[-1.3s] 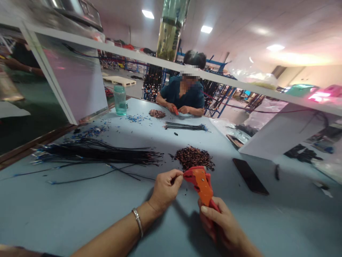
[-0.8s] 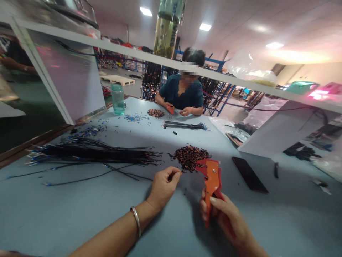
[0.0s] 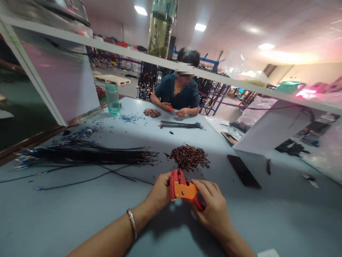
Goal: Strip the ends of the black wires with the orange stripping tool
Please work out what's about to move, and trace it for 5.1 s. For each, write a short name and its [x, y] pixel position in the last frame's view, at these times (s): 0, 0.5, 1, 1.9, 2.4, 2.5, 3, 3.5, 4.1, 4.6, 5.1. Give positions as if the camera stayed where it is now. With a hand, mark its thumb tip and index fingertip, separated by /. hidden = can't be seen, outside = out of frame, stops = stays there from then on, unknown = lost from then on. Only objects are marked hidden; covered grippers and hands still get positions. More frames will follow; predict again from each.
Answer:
orange wire stripping tool: [186, 191] [187, 190] [187, 190] [189, 187] [211, 174] [210, 176] [201, 185] [199, 187] [201, 188] [201, 188] [201, 191]
single black wire: [139, 180] [140, 180] [140, 180] [140, 180] [136, 176] [137, 176] [141, 173] stops
left hand: [190, 185]/[184, 186] [190, 188]/[186, 187] [190, 187]/[188, 189] [188, 181]/[183, 190] [173, 171]/[174, 174] [171, 171]/[173, 173] [174, 172]/[177, 174] [178, 174]/[180, 178] [179, 175]/[181, 180] stops
right hand: [196, 196]/[191, 181] [197, 196]/[192, 181] [196, 197]/[192, 184] [197, 197]/[191, 193] [203, 188]/[200, 184] [205, 192]/[199, 186] [205, 205]/[193, 200] [204, 209]/[192, 204] [204, 211]/[193, 206] [204, 214]/[193, 208] [201, 214]/[197, 213]

